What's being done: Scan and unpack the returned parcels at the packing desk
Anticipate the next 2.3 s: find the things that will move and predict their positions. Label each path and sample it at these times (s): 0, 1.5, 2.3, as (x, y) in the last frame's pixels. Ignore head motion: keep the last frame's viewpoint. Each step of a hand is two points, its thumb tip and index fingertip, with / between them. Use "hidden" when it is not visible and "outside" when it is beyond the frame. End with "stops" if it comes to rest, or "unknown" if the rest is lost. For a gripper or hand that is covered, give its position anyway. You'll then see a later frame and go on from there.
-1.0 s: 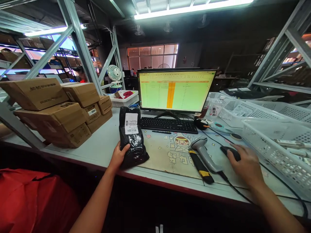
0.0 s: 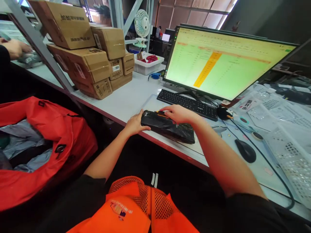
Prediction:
black plastic mailer bag: (168, 127) (169, 128) (149, 131)
black and yellow utility knife: (162, 113) hidden (200, 138)
left hand: (149, 129)/(142, 110) (167, 126)/(167, 128) (162, 146)/(161, 147)
right hand: (170, 113)/(163, 112) (185, 126)/(183, 121) (173, 118)/(173, 120)

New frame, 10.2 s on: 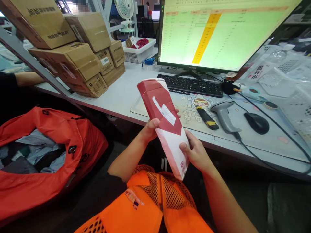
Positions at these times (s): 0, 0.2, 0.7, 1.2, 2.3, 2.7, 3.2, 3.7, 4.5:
red and white cardboard box: (165, 125) (162, 121) (173, 115) (177, 113) (167, 111) (171, 107) (185, 99) (183, 98) (184, 97)
left hand: (159, 119)/(176, 110) (160, 112)/(171, 107) (176, 96)/(174, 96) (182, 104)/(162, 96) (152, 109)/(177, 103) (159, 109)/(184, 103) (173, 116)/(172, 108) (176, 117)/(176, 109) (170, 117)/(173, 111)
right hand: (179, 143)/(176, 128) (173, 157)/(181, 124) (177, 143)/(179, 122) (184, 132)/(174, 123) (193, 132)/(183, 130) (169, 145)/(188, 113) (176, 131)/(203, 104) (177, 130)/(204, 104) (177, 130)/(204, 106)

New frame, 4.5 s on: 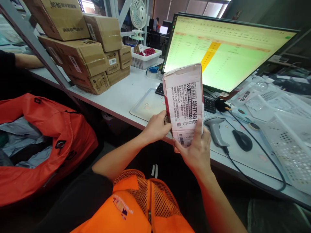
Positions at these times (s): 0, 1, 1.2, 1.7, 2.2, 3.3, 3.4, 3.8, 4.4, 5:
red and white cardboard box: (184, 107) (190, 105) (188, 104) (193, 108) (175, 105) (167, 113) (167, 112) (168, 113) (169, 114) (161, 104)
round white container with blue label: hidden hidden hidden hidden hidden hidden hidden hidden (168, 126) (167, 119)
left hand: (168, 124)/(172, 118) (175, 130)/(178, 127) (175, 129)/(179, 124) (180, 120)/(178, 110) (172, 119)/(172, 107) (166, 119)/(167, 112) (164, 119)/(167, 112) (162, 118)/(167, 111) (163, 115)/(167, 117) (160, 106)/(162, 102)
right hand: (174, 137)/(201, 118) (177, 133)/(197, 114) (177, 131)/(193, 113) (192, 118)/(190, 112) (172, 121)/(175, 109) (169, 120)/(166, 112) (169, 120)/(166, 112) (176, 120)/(171, 115) (175, 117)/(173, 108) (167, 102)/(168, 90)

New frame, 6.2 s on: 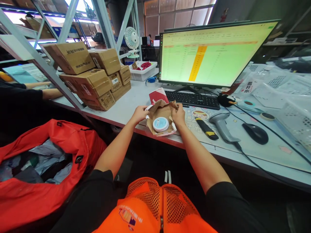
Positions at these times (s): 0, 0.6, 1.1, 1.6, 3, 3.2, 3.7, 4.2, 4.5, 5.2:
red and white cardboard box: (160, 113) (162, 120) (161, 117) (159, 113) hidden (130, 114) stops
round white container with blue label: (160, 124) (160, 124) (160, 124) (157, 122) (182, 111) (183, 109) (168, 111) (170, 118) (167, 121) (167, 122)
gray barcode scanner: (223, 126) (223, 126) (223, 126) (223, 126) (223, 126) (223, 126) (223, 126) (220, 119) (221, 122) (206, 129)
left hand: (149, 113)/(152, 111) (155, 111)/(158, 113) (146, 109)/(148, 109) (145, 107)/(147, 107) unknown
right hand: (174, 108)/(174, 103) (169, 106)/(169, 100) (175, 106)/(174, 106) (156, 135)/(157, 120) (197, 106)/(176, 108) (191, 110)/(181, 106) (195, 120)/(193, 115) (206, 122)/(207, 119) (216, 122)/(225, 119) (205, 136)/(207, 135)

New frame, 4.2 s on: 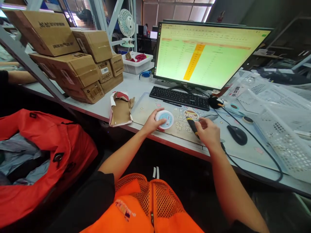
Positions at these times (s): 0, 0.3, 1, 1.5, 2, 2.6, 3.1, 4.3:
round white container with blue label: (164, 120) (161, 122) (161, 122) (162, 122) (165, 121) (171, 141) (175, 140) (169, 118)
gray barcode scanner: (210, 120) (209, 123) (197, 130) (188, 126) (213, 126) (218, 129) stops
left hand: (167, 119)/(163, 109) (162, 124)/(164, 114) (162, 125)/(163, 114) (162, 125)/(163, 115) (165, 126)/(163, 114) (171, 143)/(182, 131) (171, 134)/(184, 129) (168, 104)/(171, 110)
right hand: (196, 122)/(198, 119) (205, 123)/(213, 120) (195, 137)/(196, 136) (188, 133)/(189, 131) (195, 126)/(201, 119) (173, 136)/(165, 132) (174, 138)/(167, 129) (165, 125)/(168, 112)

